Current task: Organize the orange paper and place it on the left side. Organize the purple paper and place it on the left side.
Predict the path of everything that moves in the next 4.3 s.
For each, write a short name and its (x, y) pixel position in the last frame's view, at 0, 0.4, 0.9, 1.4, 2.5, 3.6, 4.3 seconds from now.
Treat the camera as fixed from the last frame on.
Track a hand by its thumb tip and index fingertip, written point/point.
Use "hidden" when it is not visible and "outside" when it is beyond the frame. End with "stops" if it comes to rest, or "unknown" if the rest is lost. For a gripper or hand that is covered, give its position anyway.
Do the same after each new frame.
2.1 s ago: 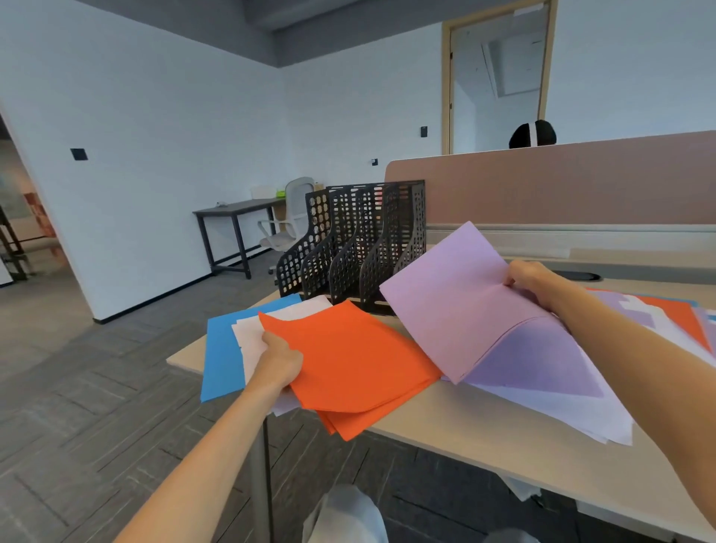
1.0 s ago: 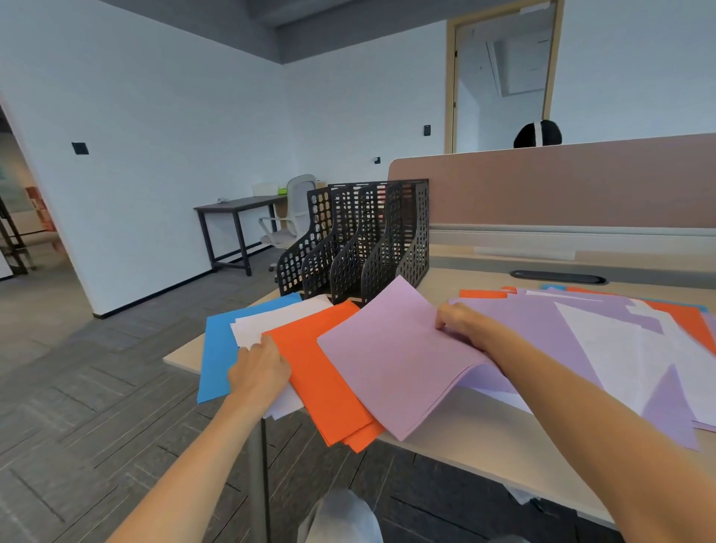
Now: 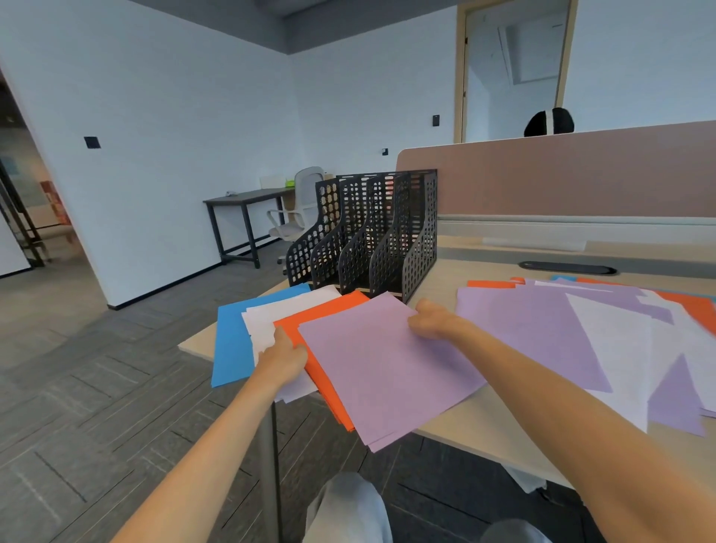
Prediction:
purple paper stack: (386, 364) (384, 347) stops
purple paper stack: (531, 333) (531, 333) (531, 333) (531, 333) (531, 333) (585, 346) (563, 350)
white paper stack: (621, 349) (621, 349) (621, 349) (643, 342) outside outside outside
left hand: (308, 333)/(296, 315) (383, 329)/(380, 316) (531, 338)/(529, 334) (565, 335)/(556, 314) (590, 348)/(584, 325) (530, 320)/(512, 304) (518, 313)/(514, 292)
right hand: (417, 318)/(420, 312) (488, 314)/(492, 306) (590, 314)/(601, 301) (640, 324)/(682, 297) outside (646, 331)/(673, 322) (625, 333)/(607, 312)

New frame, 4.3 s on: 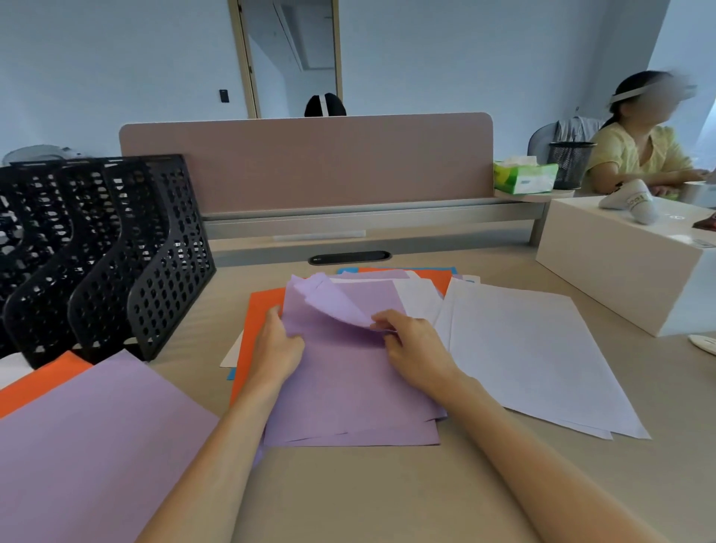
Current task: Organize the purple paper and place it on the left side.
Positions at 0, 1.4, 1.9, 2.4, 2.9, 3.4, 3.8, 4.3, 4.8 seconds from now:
purple paper stack: (345, 364) (428, 307) (429, 212) (430, 202) (401, 261) (390, 249) (187, 373) (103, 483) (97, 487)
left hand: (296, 333)/(291, 306) (382, 284)/(380, 284) (379, 213)/(370, 193) (352, 271)/(356, 255) (340, 271)/(340, 255) (318, 291)/(323, 297) (48, 387)/(60, 371) outside outside
right hand: (392, 333)/(376, 313) (485, 282)/(479, 270) (496, 219)/(508, 203) (490, 209)/(504, 190) (452, 290)/(451, 281) (432, 302)/(429, 295) (264, 358)/(262, 356) (190, 421)/(190, 407) (162, 430)/(183, 396)

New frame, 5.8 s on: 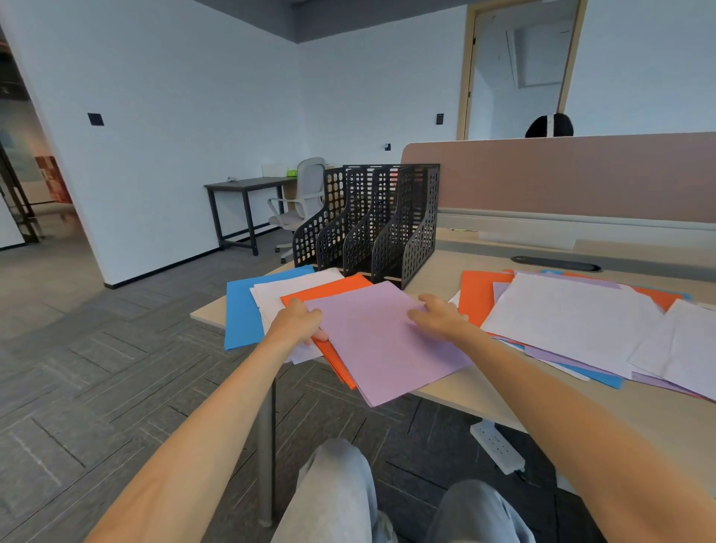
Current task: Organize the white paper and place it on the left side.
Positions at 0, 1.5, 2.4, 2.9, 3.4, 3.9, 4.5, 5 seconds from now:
purple paper stack: (383, 339) (386, 325) stops
white paper stack: (682, 347) (682, 347) (683, 337) (644, 340) (632, 341) (632, 343) (640, 341) (643, 300)
left hand: (316, 313)/(319, 317) (534, 302)/(501, 282) (538, 296)/(531, 291) (542, 302)/(529, 289) (554, 307)/(531, 296) (553, 304)/(533, 274) (574, 303)/(566, 279) (587, 262)/(587, 250)
right hand: (412, 310)/(420, 299) (637, 332)/(659, 323) (621, 300)/(618, 288) (694, 329)/outside (675, 333)/outside (683, 337)/outside outside/(715, 338) (709, 299)/outside

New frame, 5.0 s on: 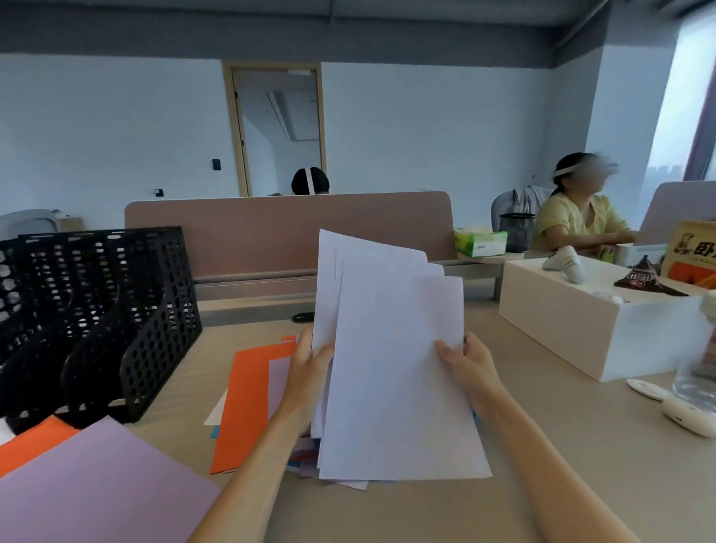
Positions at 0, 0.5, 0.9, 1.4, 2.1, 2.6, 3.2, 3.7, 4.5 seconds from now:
orange paper stack: (34, 442) (34, 442) (34, 442) (34, 442) (34, 442) (14, 461) (53, 446) outside (23, 446)
purple paper stack: (95, 487) (95, 487) (95, 487) (95, 487) (95, 487) (174, 480) (191, 514) (145, 471) (76, 529)
white paper stack: (394, 367) (395, 320) (369, 312) (6, 427) outside outside outside outside outside
left hand: (341, 337)/(339, 321) (341, 313)/(332, 303) (298, 328)/(297, 334) outside unknown
right hand: (438, 344)/(446, 347) (442, 313)/(463, 292) (409, 328)/(411, 333) (133, 371)/(130, 367) outside outside outside outside (38, 464)/(52, 439)

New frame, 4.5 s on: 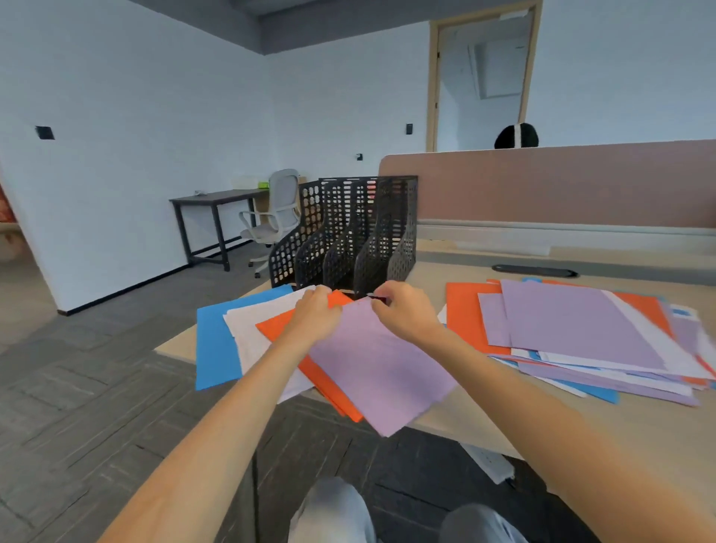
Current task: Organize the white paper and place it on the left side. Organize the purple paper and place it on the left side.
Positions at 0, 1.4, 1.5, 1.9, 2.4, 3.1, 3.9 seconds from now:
purple paper stack: (571, 321) (597, 310) (593, 309) (593, 305) (557, 307) (530, 328) (549, 299)
left hand: (333, 306)/(329, 294) (506, 305)/(500, 298) (502, 304)/(499, 304) (490, 289)/(489, 297) (447, 303)/(456, 299) (473, 327)/(472, 320) (469, 243)/(478, 269)
right hand: (377, 301)/(376, 292) (669, 328)/(684, 315) (662, 333)/(669, 318) (665, 334)/(671, 322) (635, 329)/(638, 319) (549, 348)/(550, 387) (633, 267)/(592, 278)

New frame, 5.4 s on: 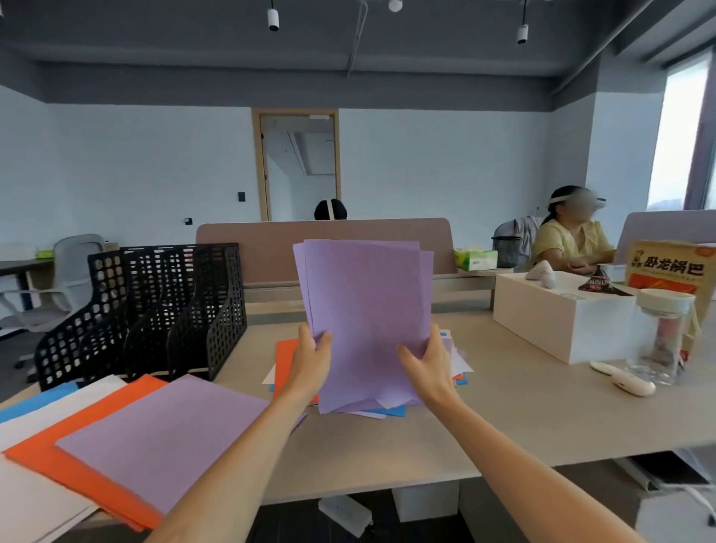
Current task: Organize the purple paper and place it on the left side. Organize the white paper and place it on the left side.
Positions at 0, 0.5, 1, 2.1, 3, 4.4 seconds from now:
purple paper stack: (365, 322) (377, 322) (262, 376) (193, 445) stops
white paper stack: (456, 360) (456, 360) (456, 360) (456, 360) (382, 353) (370, 288)
left hand: (327, 332)/(324, 334) (337, 305)/(336, 304) (182, 340)/(175, 338) (189, 369)/(199, 369) (353, 346)/(327, 334) (334, 314)/(344, 318)
right hand: (401, 348)/(412, 334) (415, 314)/(418, 315) (300, 343)/(303, 334) (270, 359)/(270, 347) (399, 358)/(411, 352) (404, 320)/(404, 317)

